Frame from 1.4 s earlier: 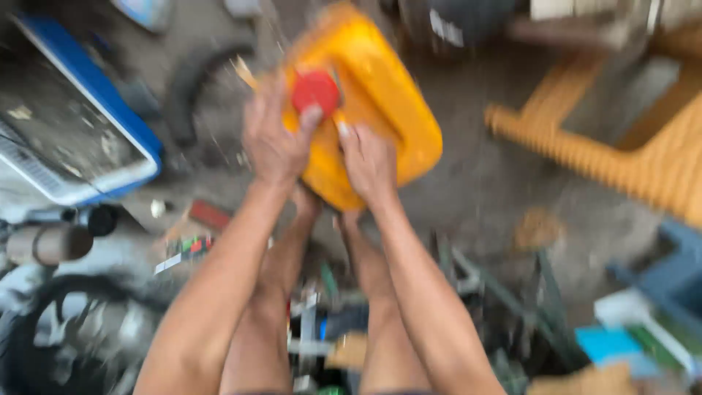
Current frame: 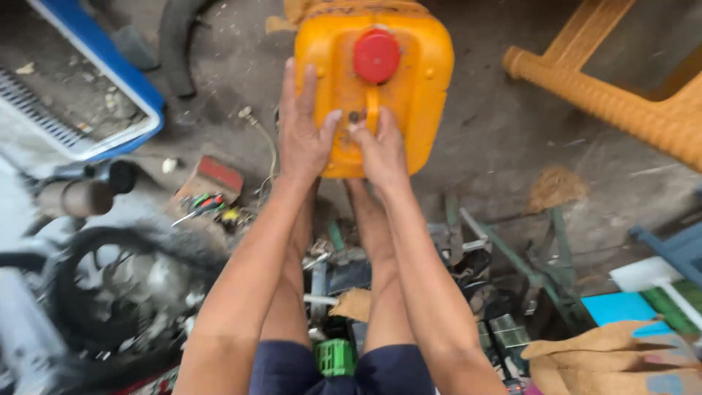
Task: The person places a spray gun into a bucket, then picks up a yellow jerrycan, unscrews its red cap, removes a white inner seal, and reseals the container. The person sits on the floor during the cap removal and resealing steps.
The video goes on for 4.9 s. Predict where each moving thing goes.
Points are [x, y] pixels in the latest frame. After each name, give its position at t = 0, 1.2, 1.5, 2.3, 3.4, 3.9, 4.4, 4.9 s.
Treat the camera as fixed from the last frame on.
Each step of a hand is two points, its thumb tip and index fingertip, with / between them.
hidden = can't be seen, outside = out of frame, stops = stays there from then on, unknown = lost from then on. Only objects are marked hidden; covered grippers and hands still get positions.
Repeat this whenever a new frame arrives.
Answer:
red screw cap: [376, 56] [370, 61] [369, 53] [377, 48] [381, 47] outside outside outside
left hand: [340, 110]/[315, 69] [349, 107]/[305, 70] [347, 102]/[305, 67] [345, 102]/[301, 66] [350, 108]/[302, 65] [355, 115]/[308, 72] [353, 119]/[305, 76] [352, 117]/[303, 76]
right hand: [356, 128]/[365, 120] [381, 73]/[362, 37] [365, 70]/[386, 5] [345, 68]/[395, 32] [371, 79]/[364, 42] outside unknown

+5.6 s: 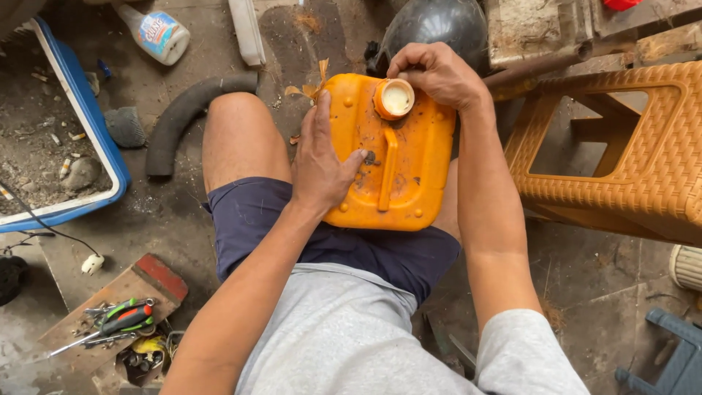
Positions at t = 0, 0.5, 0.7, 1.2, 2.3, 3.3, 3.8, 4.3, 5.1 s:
left hand: [362, 152]/[324, 95] [361, 153]/[323, 95] [363, 153]/[323, 95] [373, 93]/[393, 73] [373, 1]/outside [373, 61]/[364, 78] [378, 114]/[375, 99] [377, 113]/[375, 102] [382, 111]/[379, 91]
right hand: [396, 75]/[391, 80] [434, 51]/[434, 50] [483, 42]/[484, 36] [455, 81]/[454, 75] [435, 83]/[446, 67] [440, 76]/[433, 86] [409, 88]/[408, 78] [418, 119]/[413, 102] [415, 84]/[411, 85]

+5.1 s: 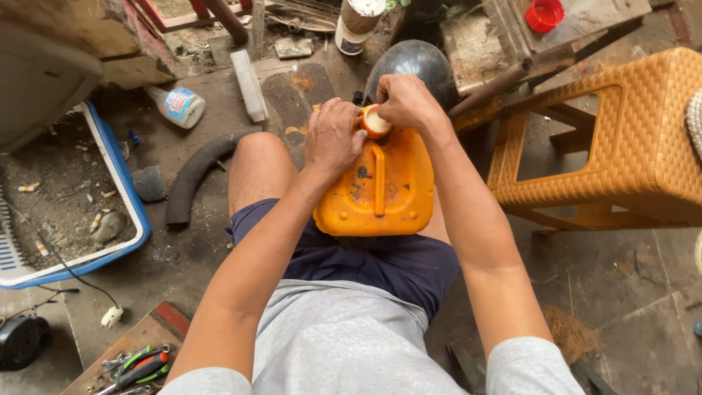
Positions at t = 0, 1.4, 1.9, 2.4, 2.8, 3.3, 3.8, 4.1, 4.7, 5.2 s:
white inner seal: [377, 121] [376, 115] [374, 117] [375, 115] [385, 103] [453, 80] [472, 88] [517, 63] [553, 11] [545, 15]
right hand: [388, 108]/[384, 109] [386, 106]/[388, 107] [384, 106]/[387, 109] [376, 107]/[387, 108] [387, 96]/[398, 88] [459, 78]/[479, 89] [476, 93]/[484, 105] [534, 74]/[530, 83] [572, 23]/[566, 20] [562, 38]/[552, 30]

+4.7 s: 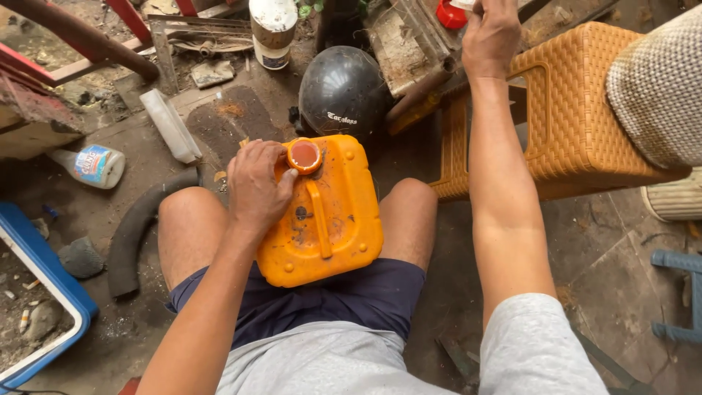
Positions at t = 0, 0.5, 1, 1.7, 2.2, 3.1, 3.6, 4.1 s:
yellow plastic jerrycan: [318, 210] [318, 210] [318, 210] [317, 199] [314, 193] [316, 177] [348, 193] [605, 375]
white inner seal: [463, 3] [457, 6] hidden hidden hidden hidden outside hidden
left hand: [291, 173]/[283, 152] [290, 173]/[281, 151] [292, 173]/[283, 151] [270, 156]/[264, 131] [273, 133]/[255, 115] [285, 144]/[260, 116] [214, 281]/[194, 265] [317, 237]/[330, 266]
right hand: [485, 12]/[478, 11] [479, 26]/[468, 19] [487, 29]/[484, 21] [312, 235]/[323, 210] [319, 226]/[315, 226] [321, 206]/[309, 228] [367, 190]/[355, 220] unknown

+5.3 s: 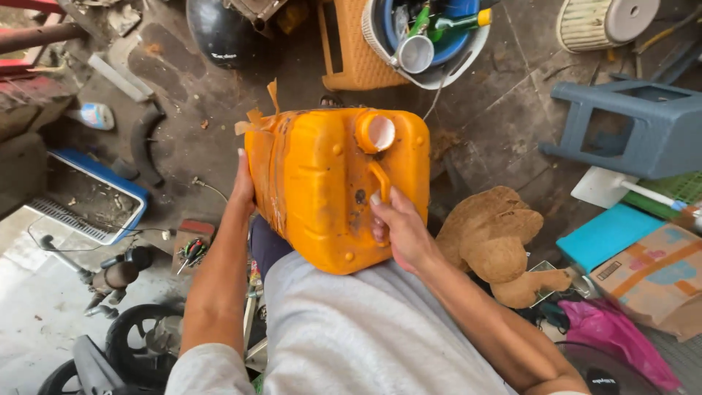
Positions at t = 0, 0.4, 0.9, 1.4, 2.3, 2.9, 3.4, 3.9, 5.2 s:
yellow plastic jerrycan: [338, 187] [356, 174] [368, 163] [370, 159] [370, 158] [368, 153] [365, 164] [352, 179] [343, 156]
left hand: [245, 138]/[264, 154] [259, 132]/[277, 147] [271, 123]/[286, 144] [272, 120]/[286, 144] [272, 132]/[285, 157] [268, 134]/[282, 159] [264, 144]/[280, 168] [255, 157]/[273, 176] [246, 163]/[265, 161]
right hand: [375, 197]/[376, 203] [393, 179]/[396, 183] [406, 169]/[409, 171] [411, 165]/[414, 164] [412, 168]/[412, 161] [413, 160]/[412, 152] [406, 174]/[405, 165] [389, 203]/[389, 187] [377, 181]/[375, 162]

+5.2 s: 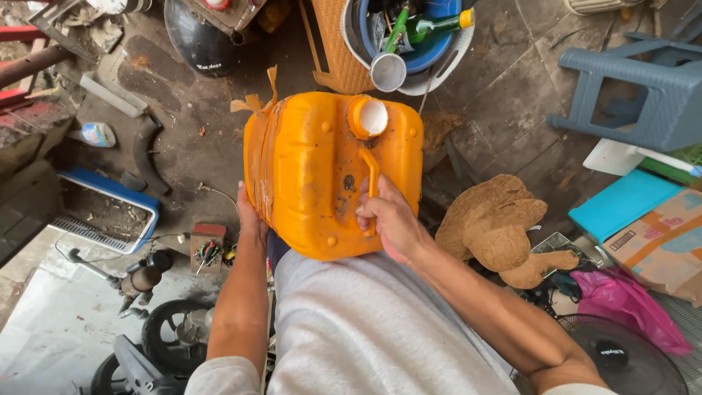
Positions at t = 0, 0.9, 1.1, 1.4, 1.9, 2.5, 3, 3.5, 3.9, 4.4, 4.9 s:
yellow plastic jerrycan: [333, 173] [334, 169] [335, 169] [338, 169] [340, 174] [345, 166] [346, 179] [351, 180] [345, 193] [336, 206] [335, 210]
left hand: [242, 180]/[261, 175] [238, 185]/[260, 181] [239, 188]/[261, 184] [240, 190]/[262, 187] [247, 199]/[267, 196] [249, 204]/[269, 200] [251, 205]/[272, 201] [285, 45]/[308, 41] [362, 58]/[380, 64] [367, 72]/[385, 59] [357, 70]/[374, 68]
right hand: [362, 213]/[361, 191] [372, 203]/[370, 180] [375, 202]/[373, 178] [379, 200]/[375, 175] [380, 198]/[376, 174] [382, 194]/[377, 169] [381, 204]/[378, 183] [361, 252]/[361, 235] [346, 243]/[347, 206] [337, 242]/[342, 237] [333, 241]/[340, 233]

